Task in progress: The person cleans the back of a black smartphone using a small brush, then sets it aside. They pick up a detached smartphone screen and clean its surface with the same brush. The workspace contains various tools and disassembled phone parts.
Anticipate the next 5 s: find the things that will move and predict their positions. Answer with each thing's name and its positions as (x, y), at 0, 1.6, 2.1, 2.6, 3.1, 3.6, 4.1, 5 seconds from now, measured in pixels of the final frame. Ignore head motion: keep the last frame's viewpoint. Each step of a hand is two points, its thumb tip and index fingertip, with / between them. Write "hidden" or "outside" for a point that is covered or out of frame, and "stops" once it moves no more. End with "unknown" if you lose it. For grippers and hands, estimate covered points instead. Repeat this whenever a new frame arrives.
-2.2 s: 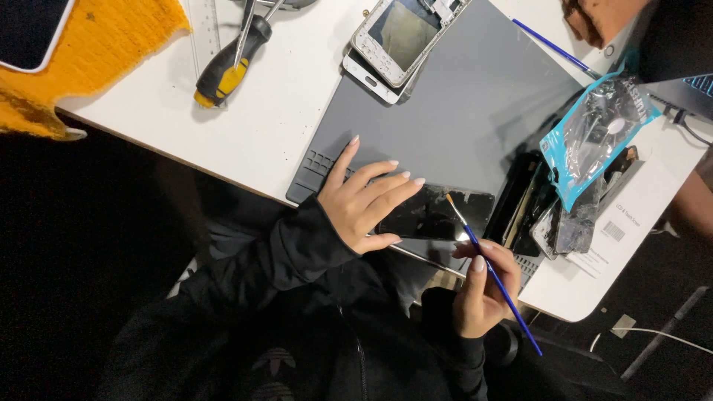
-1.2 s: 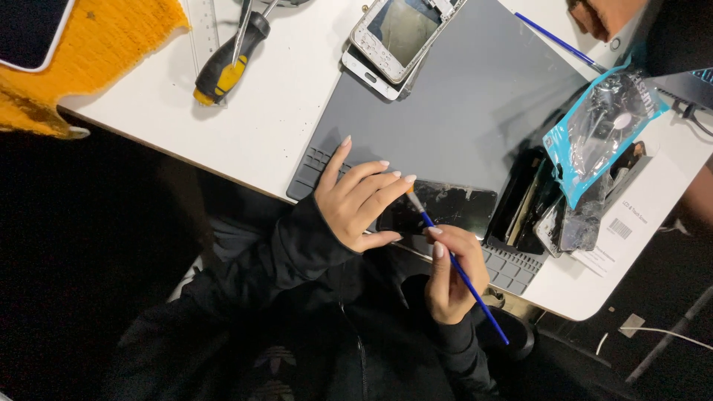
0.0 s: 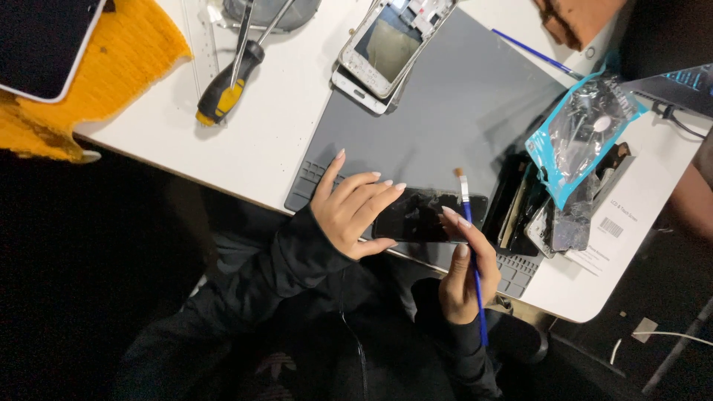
blue-handled small brush: (474, 258) (437, 147) stops
blue-handled small brush: (541, 56) (541, 56) (541, 56) (553, 47) (495, 223) (493, 302) (476, 336) (494, 273)
left hand: (398, 237)/(404, 187) (560, 192)/(578, 171) (526, 52)/(531, 35) (535, 23)/(530, 29) (486, 220)/(486, 211) (482, 298)/(495, 240) (446, 253)/(504, 203) (392, 253)/(412, 192)

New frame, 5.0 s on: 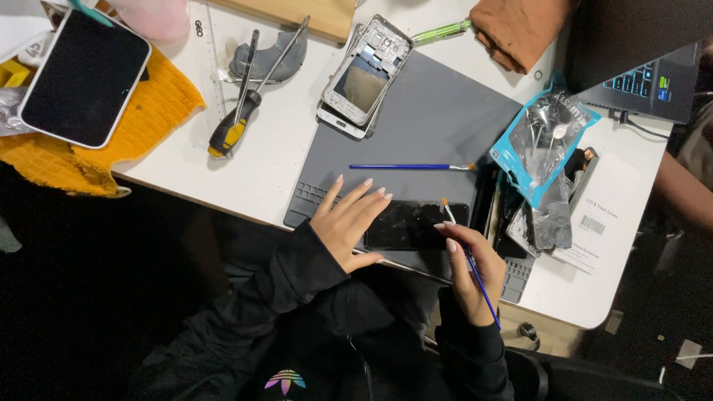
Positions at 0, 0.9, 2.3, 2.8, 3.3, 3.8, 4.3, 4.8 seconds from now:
blue-handled small brush: (470, 263) (446, 238) (433, 230) (433, 236) (432, 230) (439, 215) (432, 215) (438, 215)
black smartphone: (416, 226) (401, 224) (399, 223) (393, 224) (400, 225) stops
left hand: (383, 260)/(392, 200) (377, 238)/(402, 186) (383, 240)/(400, 188) (382, 240)/(400, 189) (387, 242)/(403, 185) (383, 240)/(401, 171) stops
right hand: (451, 241)/(445, 227) (424, 221)/(427, 228) (409, 209)/(412, 228) (411, 209)/(413, 230) (409, 205)/(413, 222) (404, 195)/(410, 217) (406, 192)/(411, 214) (405, 200)/(410, 219)

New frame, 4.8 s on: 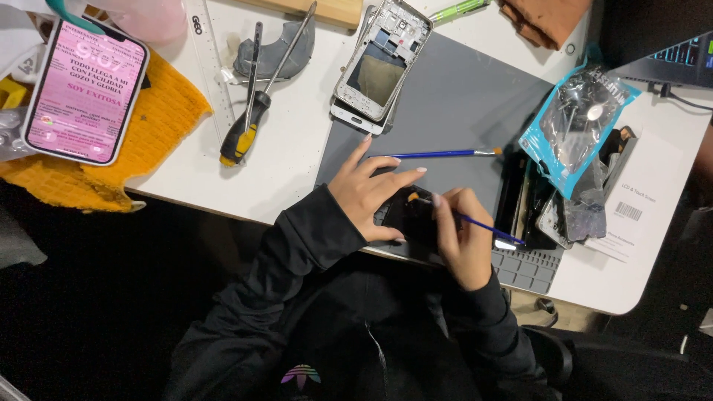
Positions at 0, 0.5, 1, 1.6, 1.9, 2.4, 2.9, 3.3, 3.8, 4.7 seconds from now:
blue-handled small brush: (466, 219) (469, 237) (499, 255) (486, 225) (481, 225) (493, 214) (484, 215) (484, 212) (481, 218) (471, 221)
black smartphone: (421, 218) (420, 225) (450, 204) (446, 196) (445, 195) stops
left hand: (403, 239)/(421, 172) (402, 239)/(421, 174) (424, 248)/(415, 202) (424, 237)/(413, 197) (423, 235)/(412, 195) (422, 232)/(410, 194) (419, 230)/(407, 191) stops
right hand: (428, 202)/(434, 222) (443, 209)/(449, 229) (474, 226)/(470, 236) (456, 201)/(455, 218) (449, 202)/(450, 220) (454, 193)/(454, 213) (451, 191)/(452, 211) (445, 191)/(446, 211) (446, 195)/(447, 213) (438, 196)/(441, 215)

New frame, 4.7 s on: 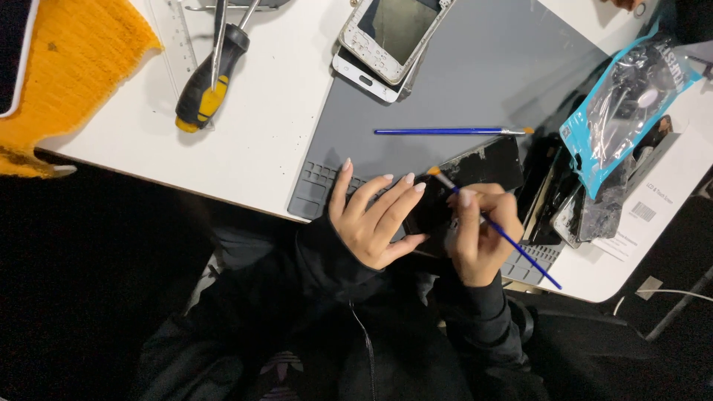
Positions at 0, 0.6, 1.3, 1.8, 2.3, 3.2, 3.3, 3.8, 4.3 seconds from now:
blue-handled small brush: (496, 228) (499, 239) (499, 235) (482, 242) (490, 237) (509, 234) (491, 247) (514, 237) (501, 251)
left hand: (423, 227)/(424, 187) (431, 229)/(431, 192) (428, 233)/(428, 204) (426, 233)/(426, 205) (423, 231)/(428, 205) (431, 233)/(431, 214) (430, 233)/(432, 214) (433, 234)/(433, 219) (438, 237)/(439, 226)
right hand: (459, 194)/(458, 214) (470, 206)/(466, 207) (460, 201)/(456, 213) (463, 201)/(456, 215) (457, 199)/(453, 212) (467, 203)/(463, 220) (460, 208)/(457, 223) (471, 206)/(468, 221) (470, 215)/(466, 227)

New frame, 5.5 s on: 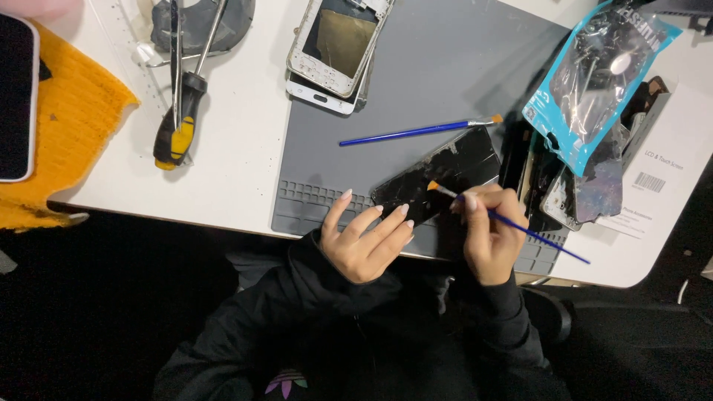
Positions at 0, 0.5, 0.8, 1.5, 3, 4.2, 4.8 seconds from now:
blue-handled small brush: (508, 223) (496, 217) (505, 225) (484, 257) (462, 232) (454, 219) (448, 223)
black smartphone: (437, 180) (439, 182) (438, 179) (440, 179) (431, 187) (417, 198) (423, 193)
left hand: (410, 236)/(415, 224) (409, 236)/(420, 224) (408, 234)/(420, 224) (410, 233)/(411, 219) (402, 231)/(384, 197) (400, 232)/(374, 197) (402, 232)/(378, 197)
right hand: (458, 204)/(456, 219) (445, 200)/(449, 209) (461, 200)/(463, 210) (453, 226)/(452, 239) (413, 215)/(415, 225) (397, 212)/(404, 216) (392, 215)/(402, 220)

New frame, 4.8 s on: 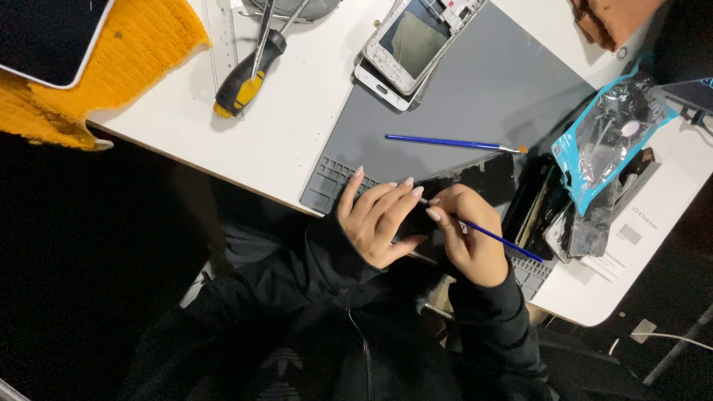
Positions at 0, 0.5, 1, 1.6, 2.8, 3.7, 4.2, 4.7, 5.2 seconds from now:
blue-handled small brush: (477, 228) (523, 254) (520, 235) (537, 246) (519, 286) (484, 269) (529, 255) (494, 258) (486, 244)
right hand: (426, 212)/(431, 219) (508, 222)/(511, 217) (510, 208)/(510, 207) (517, 221)/(503, 221) (496, 257)/(485, 258) (470, 244)/(467, 250) (504, 237)/(494, 243) (470, 237)/(467, 244) (469, 222)/(461, 228)

